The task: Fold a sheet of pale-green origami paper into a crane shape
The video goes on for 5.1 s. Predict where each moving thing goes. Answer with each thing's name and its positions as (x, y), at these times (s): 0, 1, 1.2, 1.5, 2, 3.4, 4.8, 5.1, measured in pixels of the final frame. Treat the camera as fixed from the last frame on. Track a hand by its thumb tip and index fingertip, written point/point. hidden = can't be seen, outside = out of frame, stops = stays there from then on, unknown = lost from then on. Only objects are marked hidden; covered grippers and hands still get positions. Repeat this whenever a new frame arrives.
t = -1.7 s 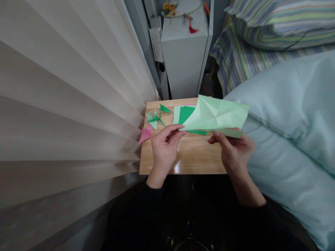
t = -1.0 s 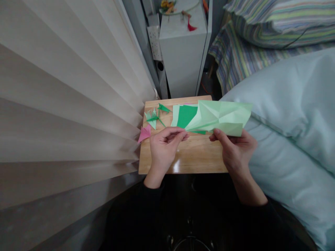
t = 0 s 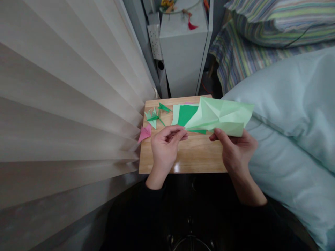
creased pale-green origami paper: (220, 116) (211, 144) (208, 152) (206, 158) (205, 162) (212, 145) stops
left hand: (187, 129)/(184, 129) (198, 136)/(195, 135) (199, 137)/(193, 131) (196, 136)/(194, 135) (197, 136)/(192, 136) (199, 145)/(194, 142) (196, 139)/(188, 135) (187, 130)/(183, 130)
right hand: (214, 128)/(217, 133) (199, 139)/(199, 141) (199, 139)/(199, 143) (197, 140)/(197, 144) (195, 141)/(198, 137) (200, 144)/(202, 149) stops

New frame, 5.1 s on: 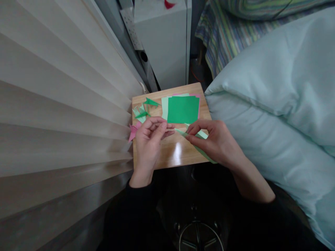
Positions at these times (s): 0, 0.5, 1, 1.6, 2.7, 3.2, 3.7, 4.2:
creased pale-green origami paper: (199, 138) (200, 148) (200, 147) (199, 153) (200, 157) (195, 133) (198, 135) (195, 137)
left hand: (170, 123)/(167, 123) (187, 132)/(183, 135) (188, 133)/(184, 135) (186, 132)/(181, 136) (187, 136)/(183, 137) (183, 132)/(180, 130) (185, 138)/(186, 135) (189, 140)/(187, 135)
right hand: (185, 136)/(190, 141) (185, 134)/(187, 139) (183, 134)/(188, 140) (178, 137)/(187, 133) (181, 137)/(184, 143) (189, 135)/(192, 134) (189, 137)/(193, 142) (187, 139)/(192, 143)

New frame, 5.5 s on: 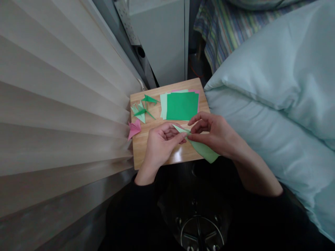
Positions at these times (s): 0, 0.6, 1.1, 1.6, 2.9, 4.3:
creased pale-green origami paper: (200, 146) (192, 154) (192, 156) (191, 159) (188, 153) (191, 142)
left hand: (191, 134)/(183, 132) (188, 131)/(181, 127) (187, 133)/(182, 131) (183, 130)/(179, 131) (194, 138)/(189, 140) (184, 133)/(178, 137)
right hand: (185, 137)/(190, 131) (186, 140)/(190, 143) (184, 144)/(190, 147) (183, 145)/(189, 148) (181, 130)/(189, 133) (181, 139)/(188, 134)

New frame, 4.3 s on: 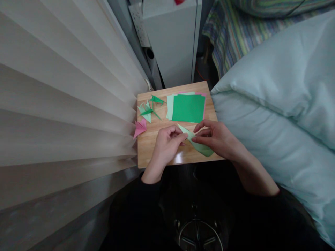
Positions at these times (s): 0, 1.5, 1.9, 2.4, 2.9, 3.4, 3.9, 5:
creased pale-green origami paper: (198, 144) (201, 150) (197, 151) (189, 139) (188, 137) (194, 144) (196, 156) (192, 141)
left hand: (191, 134)/(185, 138) (193, 137)/(188, 140) (187, 134)/(183, 138) (177, 129)/(174, 135) (175, 133)/(173, 137) (186, 133)/(182, 138) (192, 138)/(187, 137) (188, 137)/(186, 134)
right hand: (188, 140)/(194, 135) (188, 140)/(191, 143) (185, 143)/(187, 140) (186, 138)/(191, 131) (190, 136)/(192, 123) (187, 137)/(190, 139) (189, 140)/(191, 141) (192, 130)/(193, 133)

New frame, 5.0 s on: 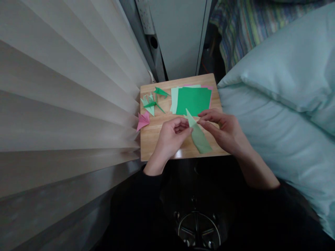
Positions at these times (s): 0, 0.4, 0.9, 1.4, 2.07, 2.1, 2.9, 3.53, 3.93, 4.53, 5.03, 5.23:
creased pale-green origami paper: (198, 135) (193, 122) (191, 121) (190, 123) (190, 124) (190, 126) (192, 129) (191, 141) (187, 155) (187, 156) (183, 149) (182, 151)
left hand: (194, 131)/(192, 127) (186, 119)/(180, 121) (188, 123)/(180, 122) (183, 123)/(181, 119) (181, 119)/(173, 107) (182, 120)/(174, 107) (189, 126)/(183, 114) (187, 150)/(189, 135) (183, 151)/(174, 158) (187, 144)/(180, 147) (183, 130)/(179, 136) (183, 129)/(180, 131)
right hand: (199, 123)/(200, 127) (196, 124)/(199, 130) (198, 123)/(201, 127) (196, 125)/(199, 129) (208, 122)/(201, 126) (208, 122)/(202, 127) (201, 121)/(202, 115) (190, 137)/(189, 141) (183, 145)/(191, 151) (183, 133)/(195, 142) (183, 135)/(192, 142) (180, 136)/(189, 141)

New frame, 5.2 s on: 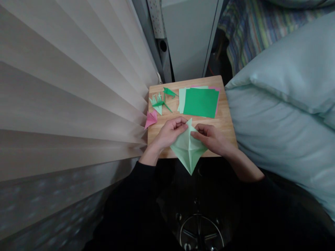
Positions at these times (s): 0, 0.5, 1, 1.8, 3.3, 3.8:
creased pale-green origami paper: (189, 147) (198, 135) (188, 138) (189, 140) (183, 121) (185, 113)
left hand: (191, 126)/(188, 128) (192, 124)/(194, 123) (190, 130)/(188, 127) (197, 146)/(190, 142) (188, 124)/(183, 129) (193, 128)/(191, 128)
right hand: (189, 133)/(197, 138) (199, 122)/(202, 127) (199, 127)/(203, 111) (193, 140)/(196, 140) (189, 131)/(193, 136) (194, 127)/(193, 129)

